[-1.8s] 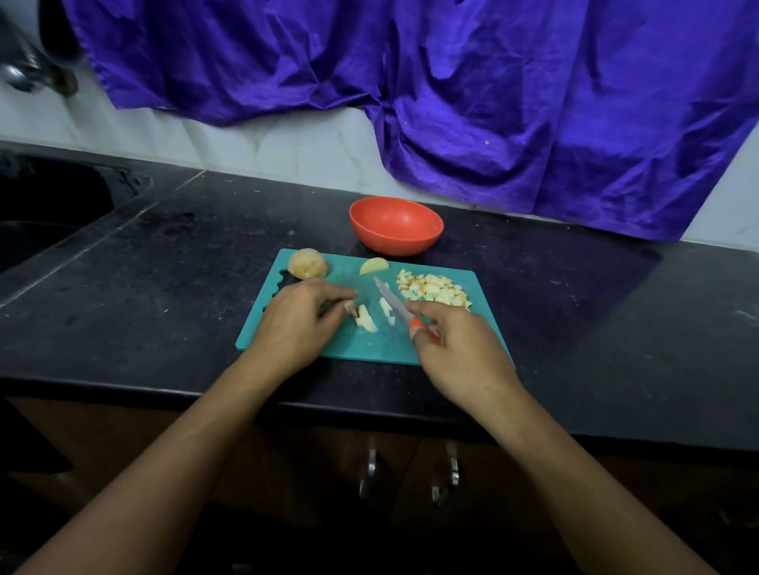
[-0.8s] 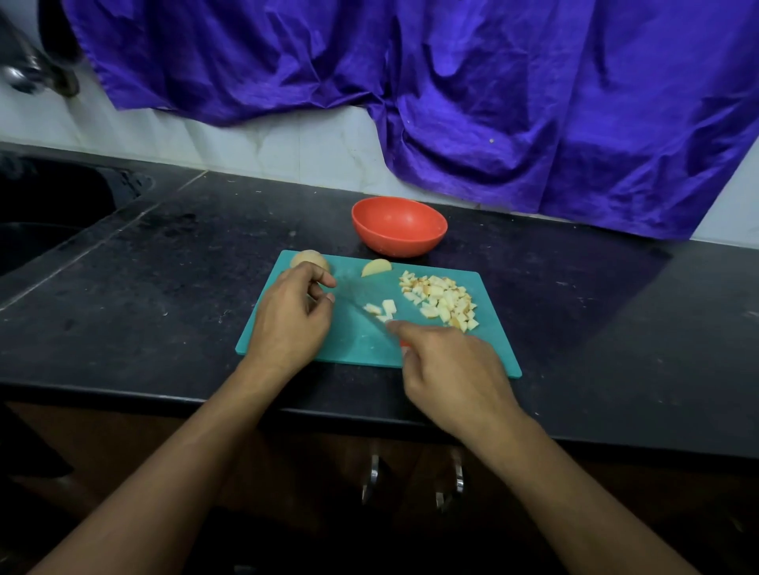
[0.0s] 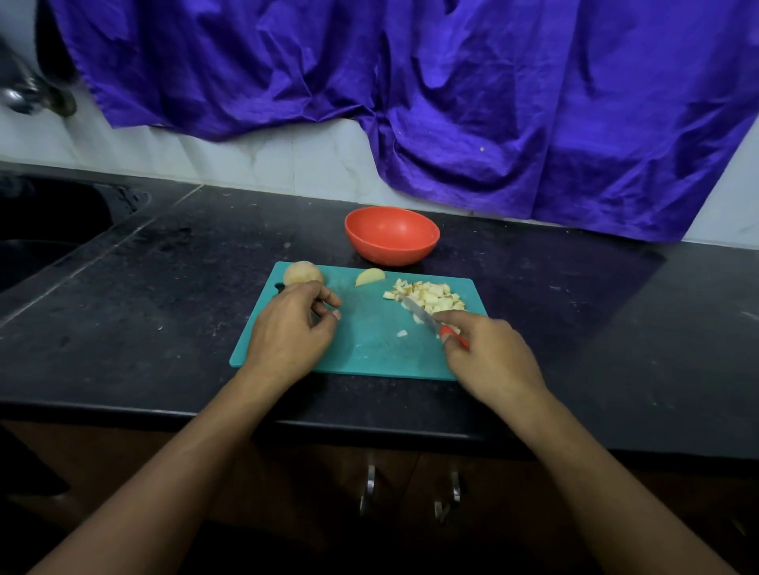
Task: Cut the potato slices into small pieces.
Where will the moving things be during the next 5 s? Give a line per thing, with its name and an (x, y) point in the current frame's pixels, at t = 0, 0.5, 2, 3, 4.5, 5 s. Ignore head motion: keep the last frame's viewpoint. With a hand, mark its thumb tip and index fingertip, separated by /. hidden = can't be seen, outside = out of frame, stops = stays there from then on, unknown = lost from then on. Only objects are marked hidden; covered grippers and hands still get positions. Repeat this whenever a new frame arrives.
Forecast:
small knife with orange handle: (439, 328) (428, 316) (379, 319) (380, 327) hidden (384, 344)
half-moon potato slice: (370, 276) (374, 275) (359, 324) (356, 324) stops
left hand: (332, 310)/(335, 304) (373, 280)/(373, 260) (360, 326)/(352, 324) (362, 321)/(352, 320) (352, 322)/(350, 321) (351, 323)/(348, 318)
right hand: (446, 327)/(434, 305) (434, 319)/(428, 297) (392, 327)/(374, 320) (385, 328)/(369, 306) (367, 337)/(361, 319) (387, 346)/(374, 321)

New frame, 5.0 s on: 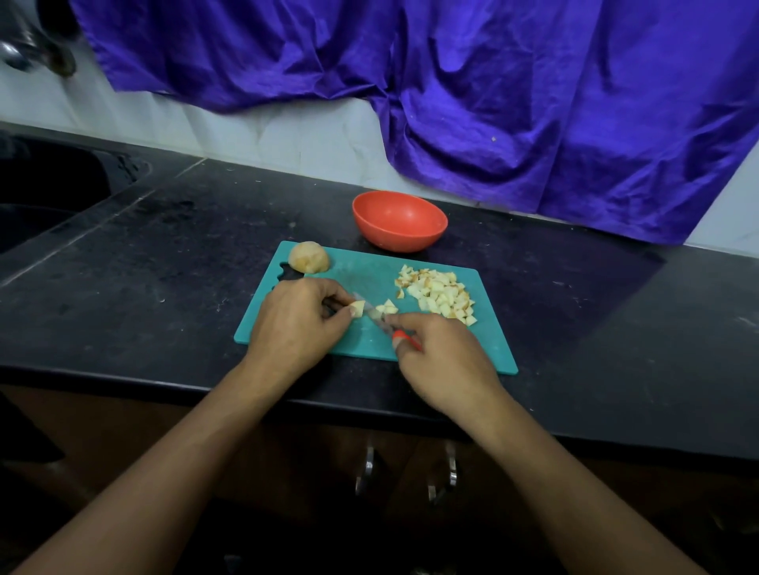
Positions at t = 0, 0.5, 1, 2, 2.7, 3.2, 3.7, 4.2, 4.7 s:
small knife with orange handle: (390, 328) (381, 312) hidden hidden (367, 324) (381, 319) (394, 314) (426, 294) (433, 292)
left hand: (357, 306)/(354, 301) (357, 307)/(352, 305) (352, 306)/(348, 304) (345, 310)/(344, 310) (345, 310)/(343, 310) (341, 309)/(340, 310) (343, 309)/(347, 303) (352, 318)/(356, 311) (393, 323)/(408, 313)
right hand: (394, 330)/(381, 305) (390, 318)/(373, 300) (375, 341)/(361, 297) (358, 345)/(353, 295) (369, 327)/(355, 293) (357, 345)/(348, 298) (398, 317)/(382, 298) (430, 302)/(425, 274) (436, 302)/(432, 273)

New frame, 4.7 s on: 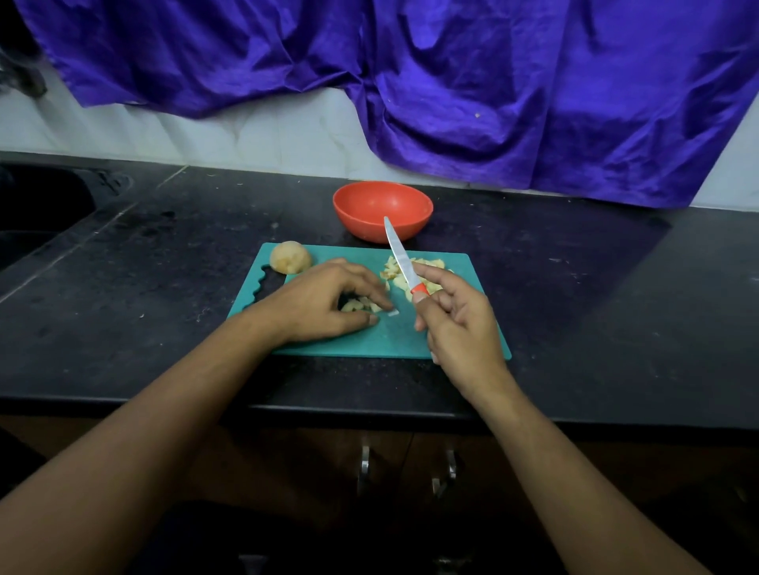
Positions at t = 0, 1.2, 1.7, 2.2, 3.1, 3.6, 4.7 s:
small knife with orange handle: (415, 282) (400, 294) (371, 314) (359, 302) (374, 317) (386, 319) (354, 313)
bunch of small potato pieces: (361, 306) (347, 305) (344, 305) (345, 305) (339, 303) stops
left hand: (377, 318)/(393, 306) (352, 311)/(340, 288) (347, 307)/(337, 288) (347, 307)/(339, 288) (347, 307)/(338, 287) (348, 308)/(337, 287) (343, 305)/(332, 292)
right hand: (419, 292)/(413, 263) (403, 301)/(394, 270) (374, 314)/(360, 283) (374, 321)/(361, 278) (379, 322)/(367, 285) (389, 321)/(378, 295) (359, 322)/(348, 281)

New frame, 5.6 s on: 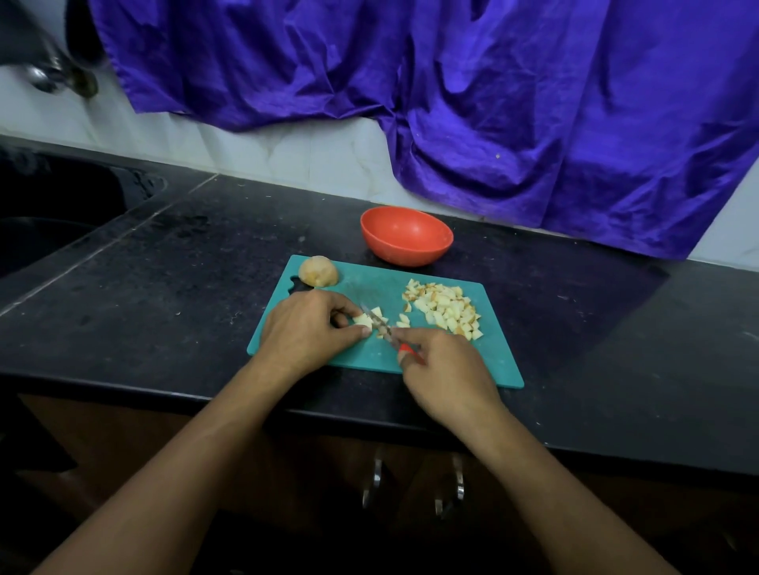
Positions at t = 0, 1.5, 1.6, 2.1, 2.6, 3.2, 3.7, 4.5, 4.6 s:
small knife with orange handle: (396, 343) (373, 325) (371, 321) (386, 340) (395, 341) (440, 321) (438, 312) (414, 320) (414, 319)
left hand: (369, 323)/(359, 306) (366, 325)/(357, 318) (365, 324)/(357, 319) (365, 322)/(355, 320) (345, 310)/(351, 301) (342, 314)/(348, 304) (345, 313)/(349, 303) (330, 271)/(328, 249) (330, 276)/(329, 255)
right hand: (400, 344)/(389, 318) (377, 341)/(372, 296) (376, 346)/(373, 298) (390, 340)/(377, 310) (401, 346)/(387, 313) (442, 325)/(433, 293) (444, 315)/(434, 285) (421, 323)/(414, 298) (419, 324)/(413, 298)

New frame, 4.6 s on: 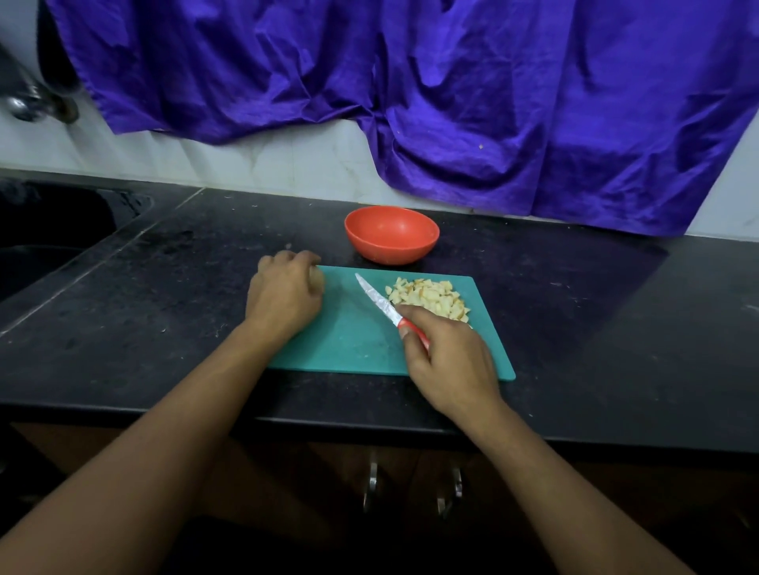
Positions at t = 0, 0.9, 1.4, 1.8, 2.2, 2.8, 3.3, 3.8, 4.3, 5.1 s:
small knife with orange handle: (398, 319) (399, 316) (405, 313) (402, 295) (387, 303) (377, 305) (378, 305) (369, 304) (381, 337) (354, 309)
potato half: (311, 280) (334, 310) (338, 313) (338, 315) (346, 316) (346, 315) (346, 315) (347, 315) (341, 312) (333, 322)
left hand: (314, 282)/(313, 260) (351, 320)/(334, 287) (349, 323)/(339, 291) (360, 328)/(333, 298) (349, 324)/(337, 293) (347, 323)/(334, 302) (357, 326)/(344, 295) (355, 326)/(346, 297) (352, 323)/(340, 296) (342, 333)/(333, 304)
right hand: (403, 323)/(396, 297) (403, 312)/(396, 299) (411, 315)/(393, 314) (405, 301)/(395, 292) (389, 304)/(380, 295) (383, 305)/(386, 314) (386, 304)/(395, 319) (377, 309)/(383, 318) (388, 358)/(394, 355) (358, 315)/(374, 329)

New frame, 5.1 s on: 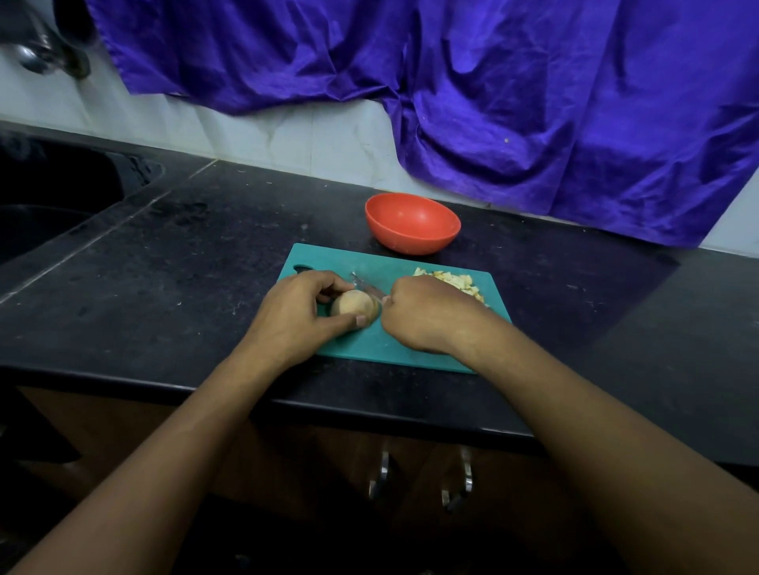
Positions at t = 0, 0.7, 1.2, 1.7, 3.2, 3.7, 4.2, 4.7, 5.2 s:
small knife with orange handle: (379, 296) (403, 319) (371, 295) (377, 332) (385, 331) (368, 304) (383, 308) (397, 312) (368, 308)
left hand: (364, 320)/(355, 289) (363, 317)/(354, 285) (358, 316)/(351, 284) (360, 315)/(351, 284) (356, 314)/(345, 289) (350, 314)/(342, 291) (342, 311)/(342, 295) (352, 310)/(348, 284) (349, 309)/(342, 293)
right hand: (383, 303)/(399, 318) (400, 317)/(407, 349) (371, 308)/(385, 318) (381, 356)/(387, 352) (386, 332)/(390, 362) (370, 316)/(382, 330) (371, 342)/(374, 337) (394, 317)/(398, 342) (375, 338)/(378, 327)

